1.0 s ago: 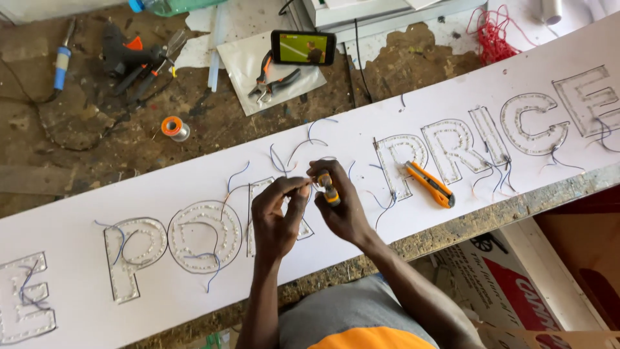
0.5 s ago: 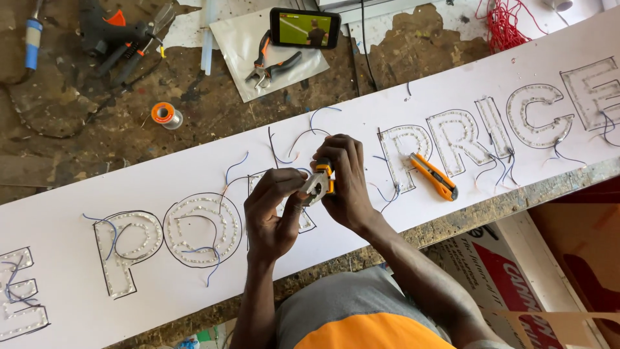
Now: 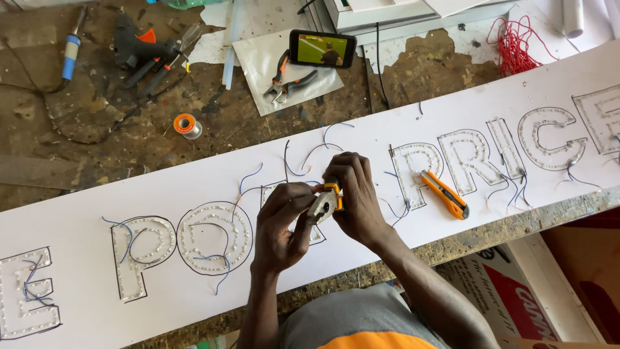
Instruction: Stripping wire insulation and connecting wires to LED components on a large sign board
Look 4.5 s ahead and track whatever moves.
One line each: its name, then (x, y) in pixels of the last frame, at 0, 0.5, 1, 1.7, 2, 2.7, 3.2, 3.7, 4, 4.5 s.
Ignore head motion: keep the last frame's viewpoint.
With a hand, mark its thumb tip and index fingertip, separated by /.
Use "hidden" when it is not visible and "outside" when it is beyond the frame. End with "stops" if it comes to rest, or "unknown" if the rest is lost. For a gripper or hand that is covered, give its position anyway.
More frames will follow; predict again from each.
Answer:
orange and black combination pliers: (328, 200) (328, 201) (320, 207) (301, 193) (337, 184) (349, 185) (327, 185) (331, 189) (326, 193) (332, 197)
short dark wire piece: (312, 184) (301, 196) (272, 204) (260, 163) (238, 156) (288, 148) (311, 179) (316, 188) hidden hidden
left hand: (316, 203)/(322, 206) (316, 203)/(303, 194) (291, 203)/(298, 195) (276, 181)/(287, 186) (260, 167)/(269, 168) (285, 168)/(295, 162) (310, 179)/(316, 174) (320, 191)/(322, 189) (313, 192)/(314, 191) (318, 189)/(322, 187)
right hand: (316, 186)/(322, 179) (329, 197)/(334, 193) (305, 221)/(310, 217) (301, 213)/(293, 197) (316, 192)/(327, 177) (331, 208)/(326, 174) (315, 205)/(311, 185) (313, 203)/(314, 194) (315, 206)/(319, 200) (315, 213)/(317, 207)

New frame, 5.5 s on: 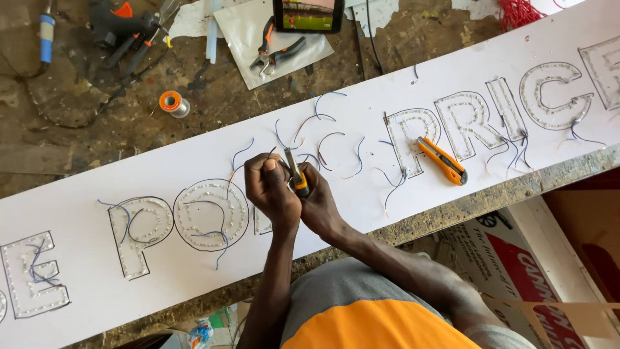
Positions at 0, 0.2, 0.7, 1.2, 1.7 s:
orange and black combination pliers: (297, 176) (313, 175) (407, 145) (446, 155) (447, 149)
short dark wire piece: (273, 151) (265, 144) (255, 142) (346, 146) (373, 158)
left hand: (270, 161)/(280, 158) (268, 151)/(276, 150) (254, 152)/(260, 149) (342, 150)/(347, 152) (339, 136)/(344, 128)
right hand: (293, 191)/(293, 181) (299, 193)/(299, 171) (381, 151)/(392, 126) (429, 158)/(430, 136) (451, 140)/(429, 131)

